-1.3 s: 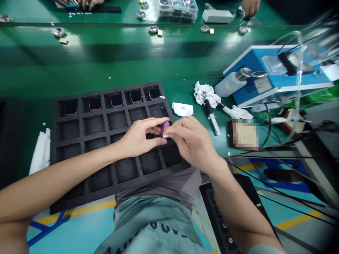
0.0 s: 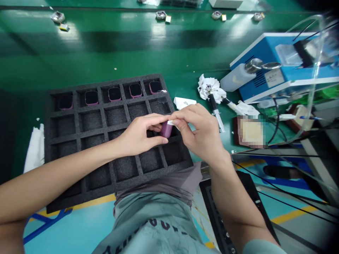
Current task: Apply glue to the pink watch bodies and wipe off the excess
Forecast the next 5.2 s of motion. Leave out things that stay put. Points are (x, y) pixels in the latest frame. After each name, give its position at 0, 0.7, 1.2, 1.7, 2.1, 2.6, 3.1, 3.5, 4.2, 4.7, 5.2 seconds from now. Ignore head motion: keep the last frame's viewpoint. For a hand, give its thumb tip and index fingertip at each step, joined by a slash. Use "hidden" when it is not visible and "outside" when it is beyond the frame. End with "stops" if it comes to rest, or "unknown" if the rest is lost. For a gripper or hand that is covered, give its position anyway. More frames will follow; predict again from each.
small white wipe: (171, 123) (180, 122) (169, 134) (176, 130) (173, 117) (166, 133) (182, 118) (172, 116) (168, 134) (177, 117) (171, 118)
left hand: (169, 143)/(178, 123) (169, 141)/(173, 119) (168, 140)/(175, 119) (168, 142)/(178, 119) (168, 143)/(178, 118) (169, 142)/(177, 117) (169, 143)/(178, 117) (168, 143)/(180, 118) (169, 142)/(177, 117) (169, 143)/(177, 115) (170, 135)/(174, 112)
right hand: (176, 119)/(169, 121) (184, 124)/(179, 126) (178, 127)/(172, 129) (182, 130)/(179, 128) (179, 113)/(174, 116) (174, 129)/(169, 131) (185, 118)/(181, 121) (176, 116)/(171, 119) (174, 130)/(170, 133) (179, 113)/(175, 116) (175, 115)/(170, 116)

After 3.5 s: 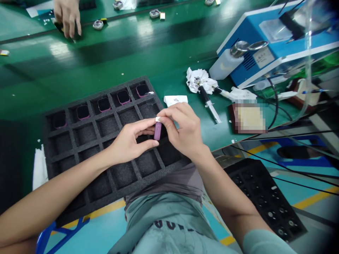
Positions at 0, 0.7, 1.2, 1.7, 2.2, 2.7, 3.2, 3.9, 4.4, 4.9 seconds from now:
pink watch body: (158, 131) (158, 128) (158, 129) (153, 127) (153, 125) (153, 131) stops
small white wipe: (158, 119) (156, 139) (163, 119) (157, 122) (156, 121) (159, 131) (170, 121) (165, 127) (158, 122) (151, 144)
left hand: (160, 147)/(167, 120) (160, 145)/(164, 119) (160, 146)/(164, 117) (158, 139)/(161, 115) (157, 136)/(163, 118) (159, 151)/(160, 124) (163, 151)/(162, 130) (163, 148)/(163, 123) (161, 146)/(163, 122) (161, 152)/(161, 126)
right hand: (162, 119)/(159, 123) (162, 133)/(158, 136) (165, 116)/(162, 118) (159, 119)/(156, 121) (161, 121)/(156, 123) (164, 131)/(161, 132) (173, 120)/(170, 123) (163, 120)/(163, 123) (160, 120)/(158, 121) (159, 139)/(155, 142)

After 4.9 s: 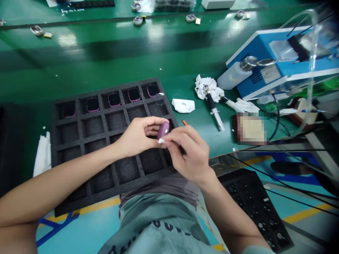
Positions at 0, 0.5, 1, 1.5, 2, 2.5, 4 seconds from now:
small white wipe: (161, 141) (172, 132) (177, 122) (172, 126) (165, 137) (164, 148) (164, 142)
left hand: (168, 150)/(170, 126) (169, 149)/(172, 126) (169, 149)/(171, 127) (165, 149)/(172, 131) (166, 148)/(172, 131) (168, 148)/(171, 128) (167, 138)/(164, 120)
right hand: (169, 137)/(165, 139) (177, 130)/(174, 132) (180, 121)/(178, 124) (176, 123)/(174, 127) (171, 137)/(166, 140) (169, 145)/(166, 146) (165, 133)/(165, 138)

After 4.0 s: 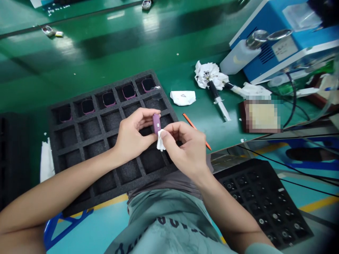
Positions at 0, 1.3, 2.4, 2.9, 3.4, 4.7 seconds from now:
pink watch body: (157, 123) (158, 129) (157, 128) (158, 127) (158, 127) (160, 130)
small white wipe: (161, 140) (163, 133) (163, 134) (163, 143) (164, 137) (160, 122)
left hand: (164, 135)/(160, 116) (161, 137)/(162, 120) (162, 137)/(163, 120) (163, 137)/(162, 120) (162, 137)/(164, 120) (167, 143)/(166, 121)
right hand: (162, 131)/(162, 136) (163, 126)/(164, 131) (162, 127)/(164, 132) (161, 129)/(163, 134) (161, 128)/(164, 133) (163, 122)/(162, 124)

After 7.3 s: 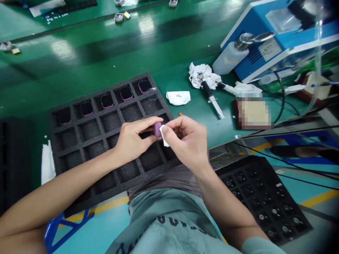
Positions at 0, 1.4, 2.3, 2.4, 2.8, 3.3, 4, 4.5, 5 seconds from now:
small white wipe: (164, 136) (163, 136) (161, 138) (161, 138) (162, 138) (161, 140) (163, 134) (173, 125) (159, 129)
left hand: (162, 137)/(165, 123) (164, 138)/(163, 120) (162, 136)/(162, 119) (162, 136)/(162, 120) (161, 134)/(163, 120) (160, 133)/(164, 118) (157, 134)/(167, 122) (165, 136)/(163, 116) (165, 135)/(164, 117)
right hand: (162, 128)/(165, 132) (165, 131)/(164, 135) (163, 132)/(161, 134) (163, 132)/(161, 135) (161, 131)/(161, 134) (161, 132)/(161, 135) (163, 125)/(162, 128) (173, 115)/(172, 119) (160, 123)/(159, 125)

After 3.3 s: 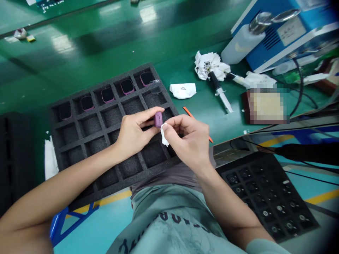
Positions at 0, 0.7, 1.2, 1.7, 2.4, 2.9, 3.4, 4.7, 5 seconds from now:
pink watch body: (159, 119) (160, 124) (159, 118) (158, 120) (157, 119) (163, 116) (159, 111) (165, 122) (165, 121)
small white wipe: (164, 135) (167, 128) (177, 119) (162, 123) (158, 116) (174, 110) (159, 124) (182, 112) (182, 119)
left hand: (163, 128)/(167, 112) (160, 129)/(171, 116) (168, 131)/(166, 110) (168, 130)/(167, 110) (167, 131)/(167, 102) (166, 133)/(168, 101) (165, 129)/(163, 104) (168, 138)/(170, 114) (169, 137)/(169, 112)
right hand: (164, 127)/(164, 130) (166, 119)/(165, 122) (177, 108)/(175, 113) (164, 117)/(162, 119) (161, 113)/(158, 115) (174, 103)/(173, 105) (159, 119)/(159, 124) (184, 106)/(180, 110) (181, 117)/(179, 119)

